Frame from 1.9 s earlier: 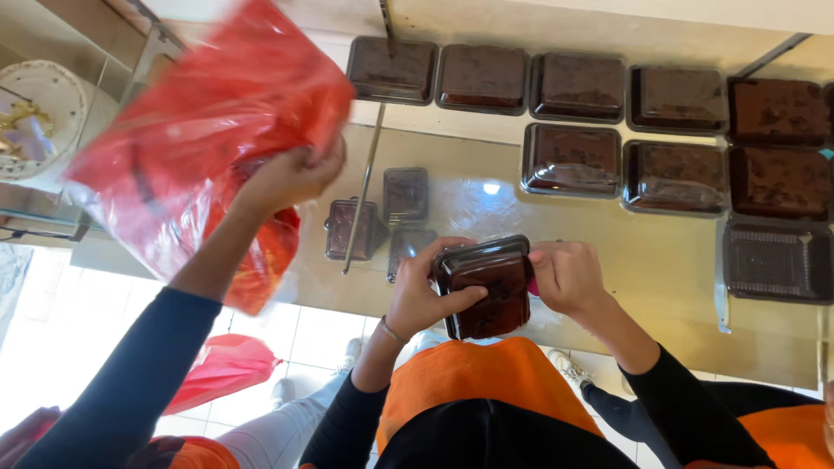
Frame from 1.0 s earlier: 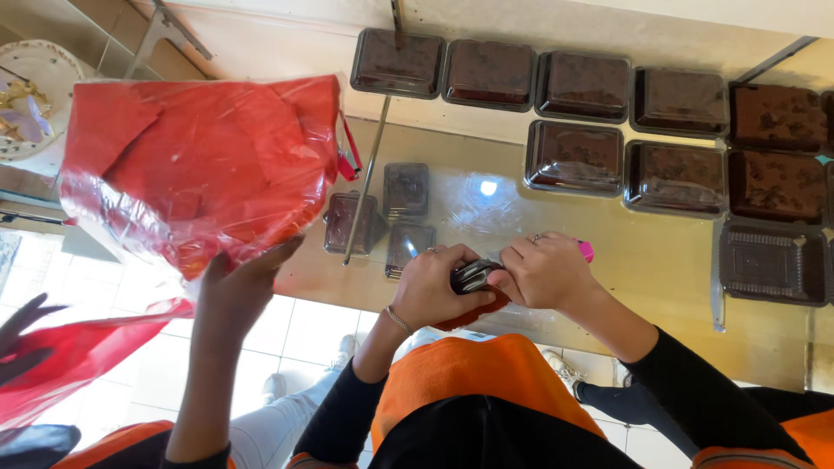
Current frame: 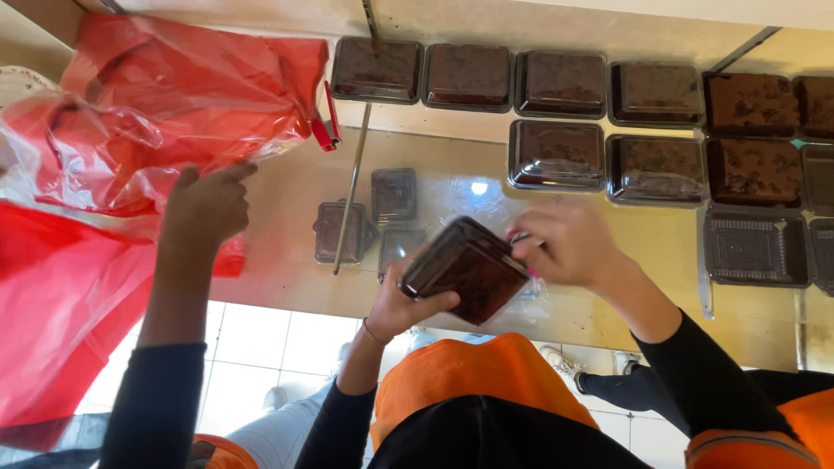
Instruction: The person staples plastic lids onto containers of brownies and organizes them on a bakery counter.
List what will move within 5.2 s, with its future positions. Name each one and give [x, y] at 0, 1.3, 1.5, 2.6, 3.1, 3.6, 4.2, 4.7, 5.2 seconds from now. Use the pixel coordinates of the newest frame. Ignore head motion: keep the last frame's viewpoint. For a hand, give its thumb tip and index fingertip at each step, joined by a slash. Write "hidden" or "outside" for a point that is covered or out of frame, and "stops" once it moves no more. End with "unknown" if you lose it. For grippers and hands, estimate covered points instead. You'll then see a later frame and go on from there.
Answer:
lidded plastic brownie container: [465, 270] [413, 207] [403, 206] stops
pink stapler: [524, 244] [553, 264] [518, 294] [304, 290] outside [180, 381] [448, 224] [469, 230] [469, 238]
small green staple box: hidden hidden hidden hidden outside outside [500, 246] [528, 247] [512, 267]
left hand: [462, 308]/[451, 254] [392, 217]/[341, 192] [448, 291]/[421, 258] [308, 318]/[311, 309] outside [218, 367]/[206, 356] [476, 262]/[483, 225] [510, 262]/[502, 226] [503, 270]/[505, 242]
right hand: [512, 258]/[518, 241] [599, 212]/[535, 235] [561, 261]/[521, 260] [407, 193]/[399, 192] outside outside [519, 315]/[528, 286] [545, 301]/[546, 281] [571, 285]/[563, 254]

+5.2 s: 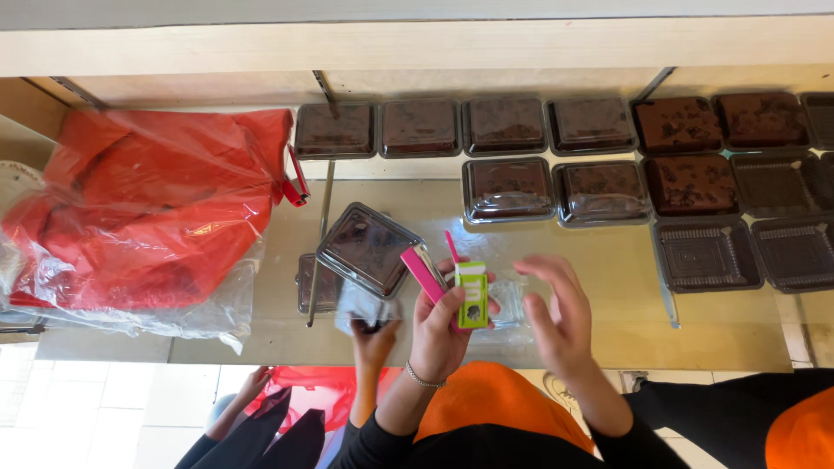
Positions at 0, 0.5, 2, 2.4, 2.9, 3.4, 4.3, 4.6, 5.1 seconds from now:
pink stapler: [431, 272] [458, 295] [424, 316] [430, 304] [444, 299] [398, 300] [273, 361] [274, 361] [266, 385]
small green staple box: [472, 296] [495, 318] [453, 346] [465, 328] [468, 330] [417, 343] [290, 406] [292, 406] [282, 429]
left hand: [465, 299]/[467, 272] [488, 320]/[489, 296] [468, 332]/[449, 310] [475, 322]/[464, 312] [484, 322]/[468, 297] [401, 315]/[420, 306] [283, 372]/[301, 351] [277, 376]/[298, 354] [269, 400]/[290, 378]
right hand: [525, 307]/[515, 278] [508, 285]/[501, 290] [469, 318]/[465, 320] [510, 296]/[513, 288] [483, 307]/[479, 308] [435, 323]/[435, 324] [303, 384]/[307, 378] [308, 382]/[310, 383] [294, 407]/[296, 414]

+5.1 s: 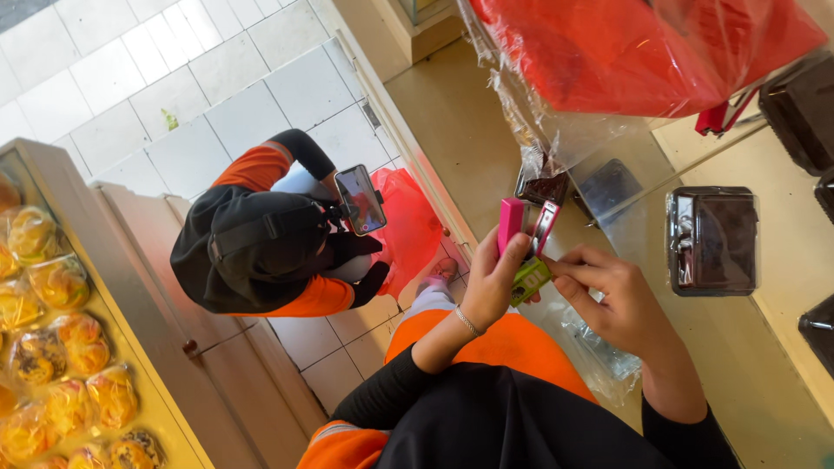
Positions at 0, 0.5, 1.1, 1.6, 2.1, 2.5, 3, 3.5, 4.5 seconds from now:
pink stapler: [524, 227] [507, 238] [497, 261] [488, 251] [455, 242] [474, 243] [645, 318] [795, 429] [748, 365]
small green staple box: [528, 280] [529, 282] [579, 103] outside hidden hidden hidden hidden hidden
strip of metal staples: hidden hidden hidden hidden hidden outside hidden hidden [779, 441]
left hand: [524, 243]/[536, 242] [491, 244]/[514, 241] [495, 275]/[501, 267] [478, 263]/[491, 262] [446, 253]/[463, 248] [459, 235]/[494, 264] [644, 322]/[645, 314] [806, 444]/[767, 408] [737, 371]/[737, 337]
right hand: [555, 280]/[545, 284] [547, 287]/[550, 276] [602, 77]/[592, 77] outside outside outside [723, 318]/[689, 286] [789, 433]/[787, 442] [764, 440]/[793, 435]

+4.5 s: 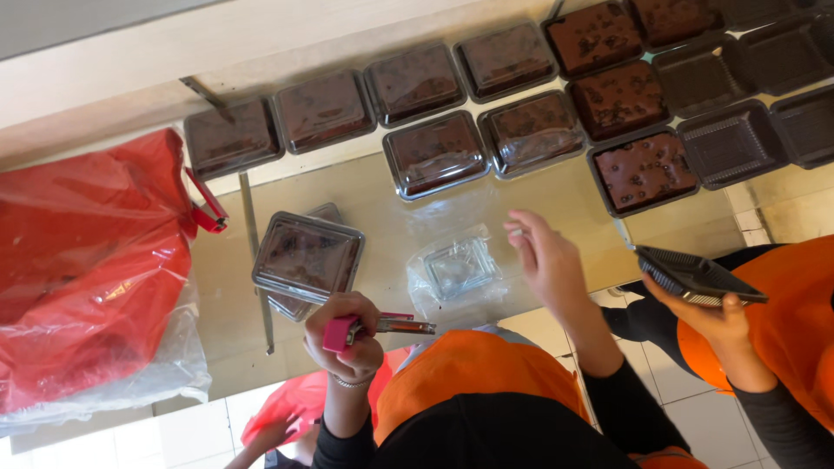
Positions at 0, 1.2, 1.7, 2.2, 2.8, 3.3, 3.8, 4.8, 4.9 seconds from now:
lidded plastic brownie container: [308, 258] [308, 258] [308, 258] [308, 258] [308, 258] [308, 258] [316, 258] [366, 334] [372, 332]
pink stapler: [371, 328] [374, 328] [366, 329] [362, 335] [452, 291] [505, 298] [416, 414] [416, 318] [421, 315]
strip of metal staples: [516, 232] [461, 292] [423, 316] [398, 328] hidden hidden hidden hidden hidden
left hand: [350, 371]/[358, 314] [344, 361]/[367, 315] [333, 368]/[344, 316] [312, 385]/[330, 329] [454, 313]/[432, 283] [389, 306]/[349, 299] [313, 275]/[294, 302] [370, 367]/[332, 367] [371, 366]/[335, 367]
right hand: [515, 242]/[511, 221] [461, 306]/[460, 298] [425, 319]/[422, 321] [427, 334]/[420, 316] [487, 280]/[455, 279] [568, 267]/[504, 297] [392, 380]/[418, 423] [420, 329]/[423, 321] [423, 314]/[433, 320]

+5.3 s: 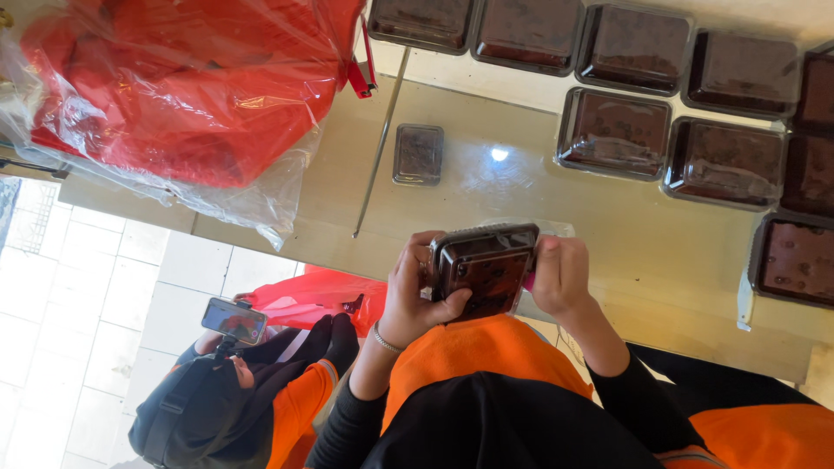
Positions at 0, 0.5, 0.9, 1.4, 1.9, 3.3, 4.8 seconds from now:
lidded plastic brownie container: [485, 272] [390, 249] [383, 204] [383, 204] hidden hidden hidden
pink stapler: [533, 271] [573, 284] [634, 310] [626, 334] [527, 317] [524, 267] [556, 246]
lidded plastic brownie container: [422, 18] [422, 18] [422, 18] [420, 25] [448, 185] [461, 255] [488, 295]
left hand: [469, 299]/[434, 281] [369, 258]/[364, 262] [428, 341]/[462, 322] [460, 121]/[443, 16] [472, 250]/[462, 175] [489, 286]/[462, 259] [477, 321]/[449, 303]
right hand: [550, 244]/[538, 287] [641, 261]/[548, 279] [730, 288]/[614, 295] [707, 313]/[601, 323] [528, 273]/[498, 258] [549, 250]/[519, 277] [556, 284]/[534, 249]

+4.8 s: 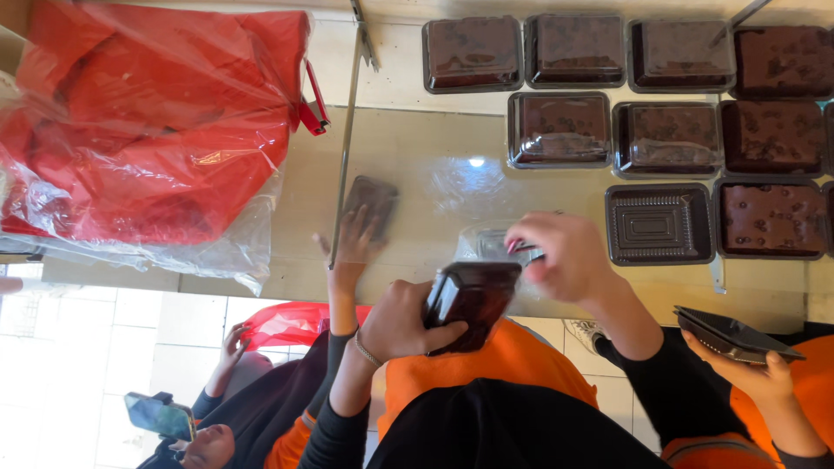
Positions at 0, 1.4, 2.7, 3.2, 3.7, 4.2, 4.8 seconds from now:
pink stapler: [524, 248] hidden [542, 347] [564, 293] [551, 236] [577, 256] [545, 272]
lidded plastic brownie container: [469, 306] [463, 330] [374, 222] stops
lidded plastic brownie container: [559, 130] [559, 130] [546, 133] [445, 180] [463, 235] [484, 264] [467, 259]
left hand: [464, 334]/[434, 321] [462, 332]/[454, 292] [532, 154]/[495, 142] [441, 215]/[406, 182] [450, 274]/[423, 222] [464, 295]/[444, 247] [459, 292]/[433, 255]
right hand: [527, 285]/[506, 253] [470, 304]/[494, 300] [532, 374]/[494, 327] [587, 281]/[534, 260] [520, 275]/[525, 213] [548, 264]/[555, 225] [557, 254]/[539, 262]

